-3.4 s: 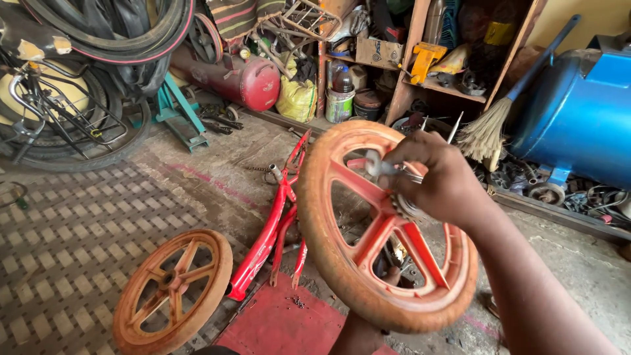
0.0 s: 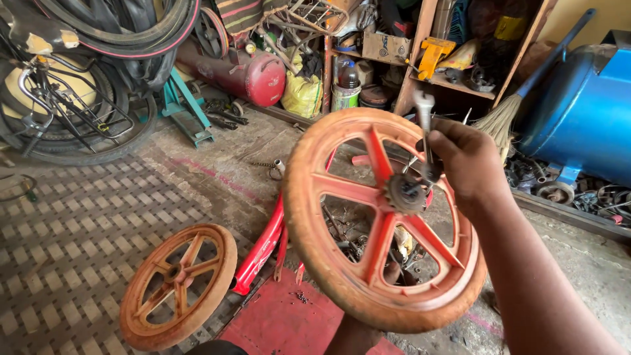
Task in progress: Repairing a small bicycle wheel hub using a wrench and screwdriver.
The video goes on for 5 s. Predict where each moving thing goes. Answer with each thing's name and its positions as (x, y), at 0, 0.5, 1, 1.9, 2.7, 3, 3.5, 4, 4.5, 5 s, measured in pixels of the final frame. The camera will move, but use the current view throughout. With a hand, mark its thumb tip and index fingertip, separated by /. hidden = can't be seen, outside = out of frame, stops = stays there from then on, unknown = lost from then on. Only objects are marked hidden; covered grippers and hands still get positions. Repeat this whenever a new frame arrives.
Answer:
orange bicycle wheel with sprocket: hidden hidden (369, 206) (336, 155) (329, 168) (328, 164) (333, 164) stops
silver open-end wrench: (426, 133) (421, 198) (428, 133) (447, 119) (435, 125) (419, 122) (426, 128) (419, 135) (425, 130) (426, 131)
right hand: (428, 134)/(421, 131) (405, 195)/(397, 180) (438, 125)/(427, 129) (456, 110)/(441, 107) (415, 131)/(421, 142) (401, 128)/(402, 139) (404, 135)/(412, 146) (403, 145)/(402, 134) (410, 143)/(409, 133) (408, 141)/(411, 138)

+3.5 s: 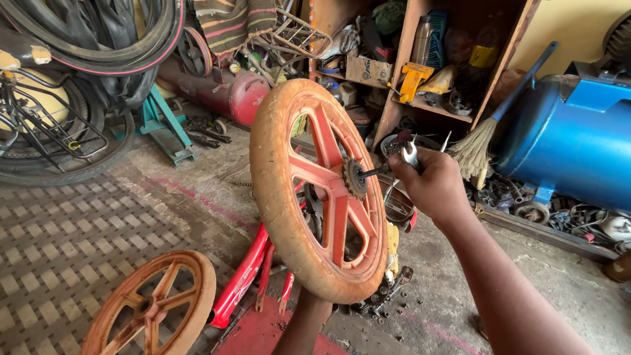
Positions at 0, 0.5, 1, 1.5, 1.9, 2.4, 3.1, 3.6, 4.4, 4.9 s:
left hand: (315, 230)/(345, 215) (322, 252)/(332, 240) stops
right hand: (390, 164)/(398, 174) (389, 175)/(388, 162) (396, 172)/(395, 162) (394, 170)/(397, 166) (393, 172)/(395, 169) (396, 175)/(398, 171) (397, 176)/(394, 165) (394, 180)/(401, 177) stops

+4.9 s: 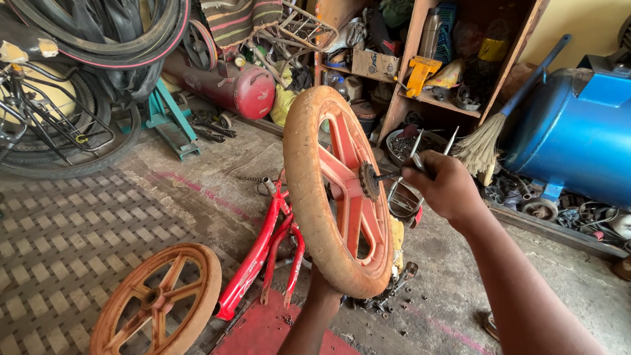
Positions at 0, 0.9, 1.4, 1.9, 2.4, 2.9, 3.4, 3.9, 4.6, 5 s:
orange bicycle wheel with sprocket: (338, 191) (336, 192) (338, 193) (338, 203) (332, 217) (348, 243) (366, 223) (373, 234) (356, 228) (332, 229)
silver open-end wrench: (419, 164) (429, 163) (424, 166) (423, 197) (371, 213) (377, 245) (397, 233) (402, 240) (377, 246) (369, 309)
blue-handled pliers: hidden hidden hidden hidden (340, 295) (355, 313) (344, 298) (344, 291) (320, 329) (320, 329)
left hand: (331, 245)/(337, 238) (331, 245)/(337, 238) (332, 246)/(339, 238) (344, 253)/(348, 246) (339, 257)/(343, 253) (355, 272)/(357, 269) (347, 284)/(350, 289) (353, 289)/(351, 293) (361, 198)/(358, 200) (345, 201)/(337, 205)
right hand: (403, 175)/(407, 174) (408, 171)/(409, 173) (403, 179)/(404, 170) (401, 185)/(399, 195) (363, 214)/(368, 206) (372, 243)/(376, 240) (391, 229)/(393, 229) (396, 237)/(398, 238) (373, 244)/(374, 242) (367, 270)/(365, 270)

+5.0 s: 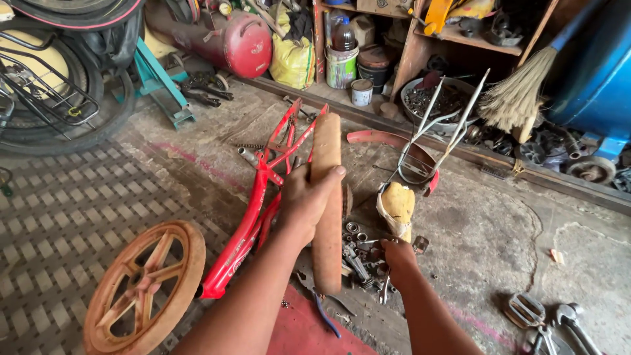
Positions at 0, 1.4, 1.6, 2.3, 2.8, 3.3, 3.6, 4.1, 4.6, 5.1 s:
orange bicycle wheel with sprocket: (328, 202) (308, 210) (310, 204) (319, 207) (326, 189) (330, 155) (328, 152) (334, 155) (330, 154) (337, 158)
left hand: (341, 169)/(334, 173) (314, 173)/(314, 176) (316, 167)/(313, 171) (319, 153)/(318, 158) (319, 118)/(326, 120) (289, 153)/(290, 155) (294, 139)/(314, 147) (307, 148)/(314, 169) (306, 151)/(310, 145) (311, 136)/(334, 160)
right hand: (383, 240)/(381, 240) (367, 212)/(359, 210) (375, 238)/(367, 245) (373, 195)/(365, 194) (354, 157)/(385, 118) (418, 123)/(424, 97) (446, 114)/(434, 91) (454, 114)/(437, 97) (459, 120)/(442, 112) (472, 116)/(478, 99)

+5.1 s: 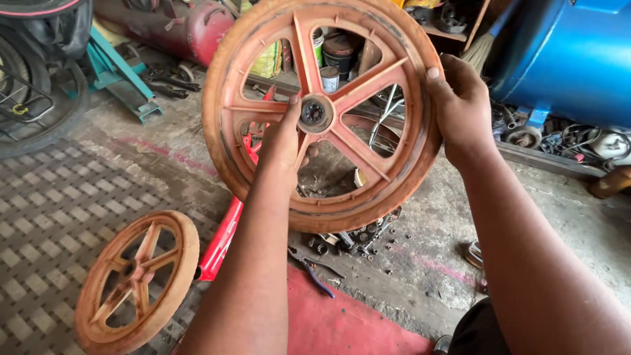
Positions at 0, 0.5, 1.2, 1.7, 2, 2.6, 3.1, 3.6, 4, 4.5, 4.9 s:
orange bicycle wheel with sprocket: (321, 113) (309, 156) (324, 208) (316, 203) stops
left hand: (296, 96)/(316, 121) (294, 145)/(305, 164) (305, 197)/(314, 212) (319, 154)/(328, 163) (354, 62)/(357, 78) outside/(18, 151) unknown
right hand: (432, 71)/(436, 59) (410, 128)/(421, 109) (403, 140)/(409, 124) (405, 98)/(415, 90) (388, 97)/(398, 77) (110, 70)/(127, 50) unknown

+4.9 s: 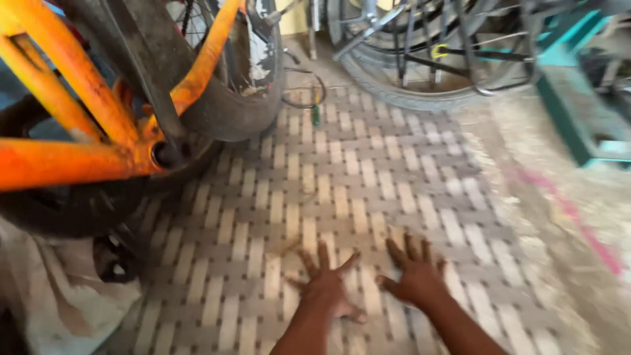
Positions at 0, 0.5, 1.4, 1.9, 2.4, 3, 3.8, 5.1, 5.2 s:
green-handled screwdriver with yellow shaft: (315, 108) (315, 108) (398, 244) outside hidden hidden hidden hidden hidden
left hand: (365, 322)/(355, 250) (363, 180)/(343, 165) (424, 264)/(400, 239) outside outside outside unknown
right hand: (379, 277)/(390, 237) (417, 287)/(434, 254) (439, 273)/(452, 238) outside outside unknown

